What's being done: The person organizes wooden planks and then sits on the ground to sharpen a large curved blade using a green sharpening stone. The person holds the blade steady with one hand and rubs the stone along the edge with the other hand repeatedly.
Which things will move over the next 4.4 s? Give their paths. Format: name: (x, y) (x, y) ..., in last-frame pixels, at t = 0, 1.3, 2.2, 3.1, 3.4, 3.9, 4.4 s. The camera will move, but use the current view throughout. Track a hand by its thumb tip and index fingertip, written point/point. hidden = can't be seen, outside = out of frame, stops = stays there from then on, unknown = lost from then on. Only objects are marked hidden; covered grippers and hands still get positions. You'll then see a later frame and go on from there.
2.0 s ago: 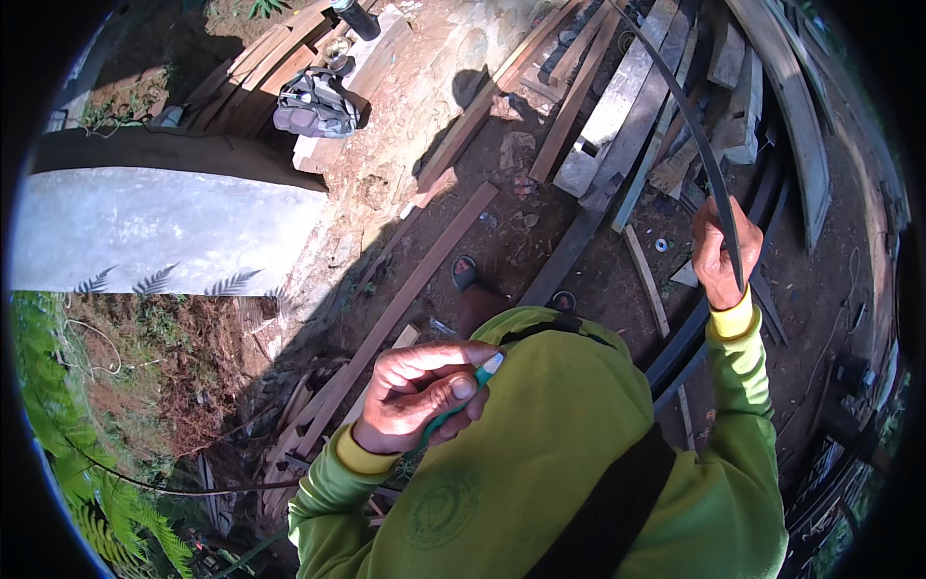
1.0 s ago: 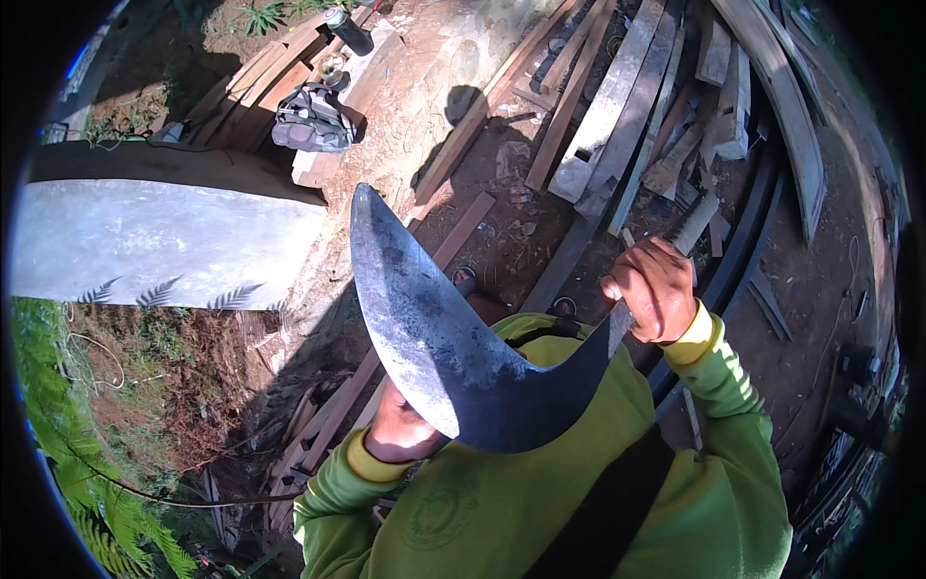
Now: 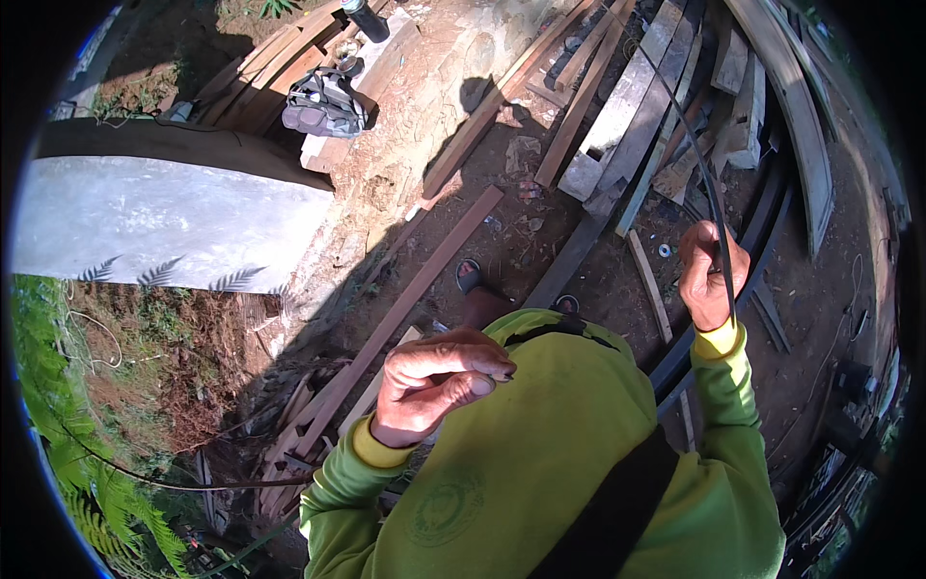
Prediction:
large curved sickle blade with handle: (718, 224) (498, 378) (489, 388) (484, 393) (480, 397) (691, 183) (560, 294)
left hand: (487, 385)/(503, 368) (522, 367)/(545, 347) (482, 380)/(538, 359) (462, 373)/(528, 364) (437, 394)/(476, 363) (478, 376)/(497, 331) (487, 370)/(506, 328)
right hand: (694, 230)/(691, 242) (625, 291)/(629, 277) (627, 290)/(630, 276) (633, 297)/(632, 274) (632, 286)/(638, 270) (687, 211)/(694, 201) (646, 257)/(659, 255)

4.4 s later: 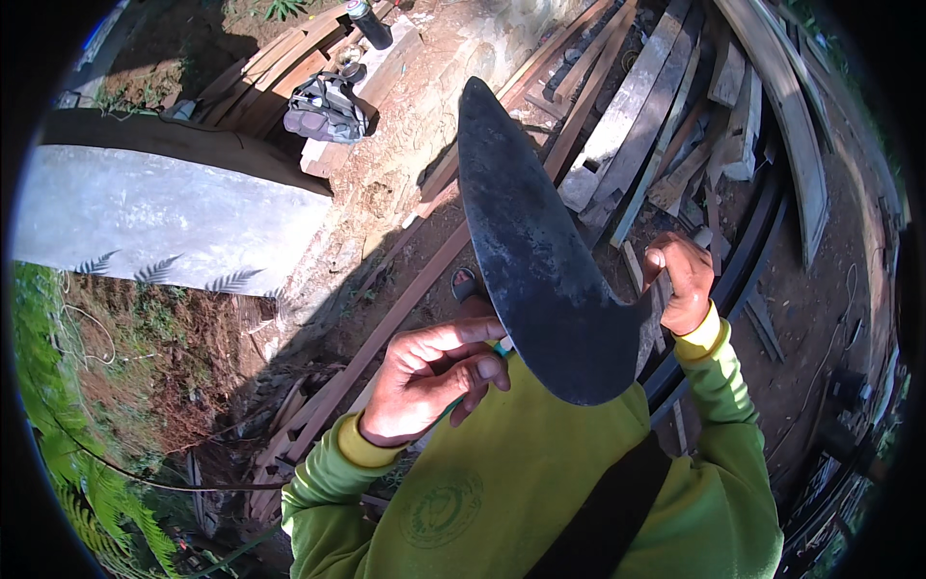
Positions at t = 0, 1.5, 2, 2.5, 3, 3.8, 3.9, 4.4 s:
large curved sickle blade with handle: (557, 301) (492, 400) (723, 201) (669, 235) (494, 397) stops
left hand: (486, 374)/(505, 332) (446, 421)/(462, 362) (487, 384)/(496, 354) (491, 370)/(504, 338) (494, 376)/(521, 348) (469, 380)/(511, 345) (462, 379)/(507, 344) (454, 412)/(456, 347)
right hand: (642, 265)/(654, 263) (621, 311)/(627, 296) (688, 227)/(682, 244) (653, 244)/(660, 243) (617, 312)/(623, 297) (620, 309)/(620, 294) (620, 308)/(620, 294) (624, 302)/(625, 287)

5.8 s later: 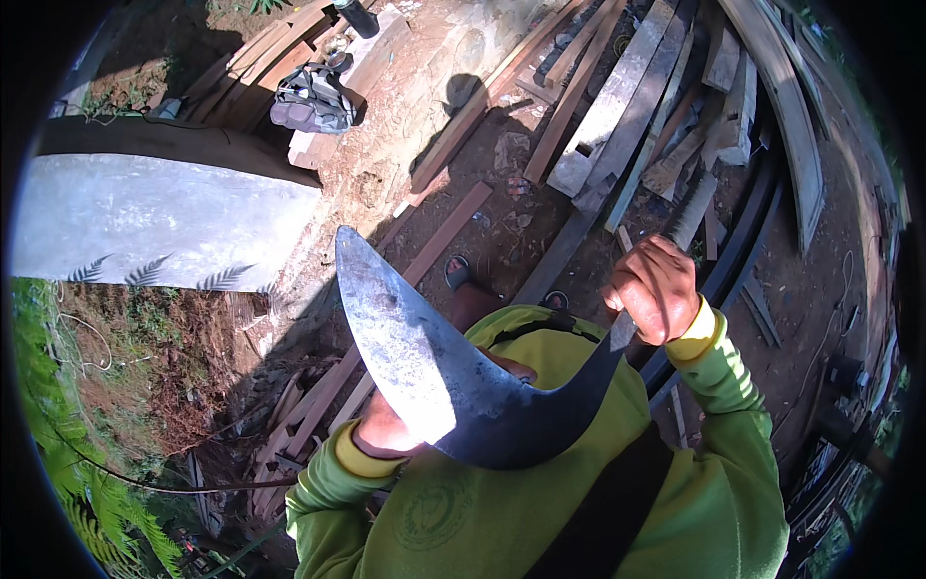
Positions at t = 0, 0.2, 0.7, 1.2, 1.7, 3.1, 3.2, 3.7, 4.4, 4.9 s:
large curved sickle blade with handle: (476, 400) (476, 402) (476, 403) (480, 395) (483, 391) stops
left hand: (460, 405)/(501, 361) (461, 410)/(498, 360) (468, 404)/(502, 356) (463, 377)/(503, 360) (464, 392)/(494, 344) (470, 391)/(506, 346) (473, 391)/(509, 347) (453, 384)/(491, 339) (468, 385)/(514, 336) (466, 387)/(505, 327)
right hand: (614, 305)/(616, 294) (613, 305)/(615, 295) (613, 304)/(616, 292) (615, 296)/(617, 286) (616, 294)/(616, 281) (617, 294)/(620, 280) (617, 293)/(622, 279) (615, 295)/(617, 282) (619, 289)/(622, 275) (619, 288)/(620, 275)

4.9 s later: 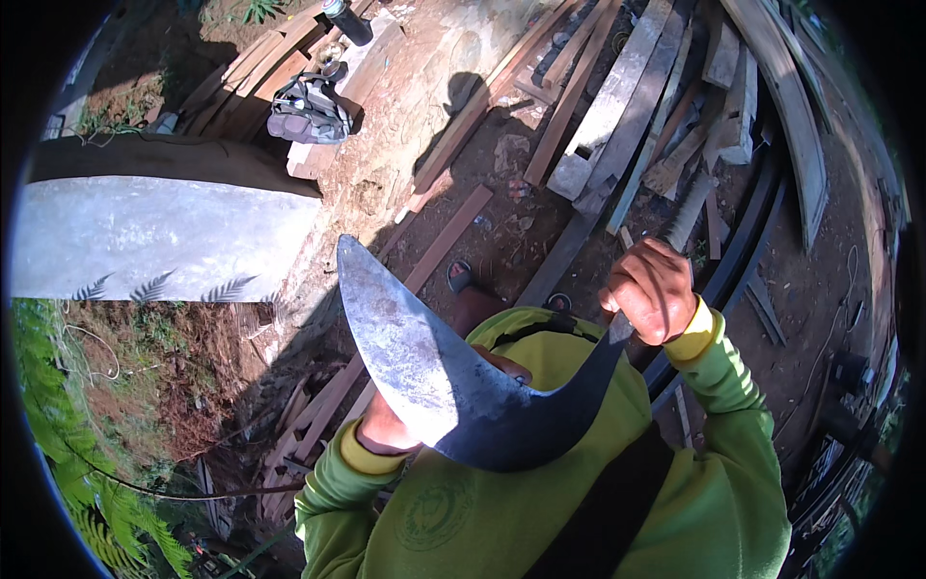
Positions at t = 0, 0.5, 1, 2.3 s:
large curved sickle blade with handle: (479, 405) (667, 200) (695, 176) (438, 437)
left hand: (454, 415)/(494, 353) (431, 359)/(438, 333) (382, 361)/(382, 339) (435, 443)/(469, 421)
right hand: (612, 307)/(612, 296) (660, 221)/(666, 232) (674, 221)/(664, 230) (577, 318)/(582, 312)

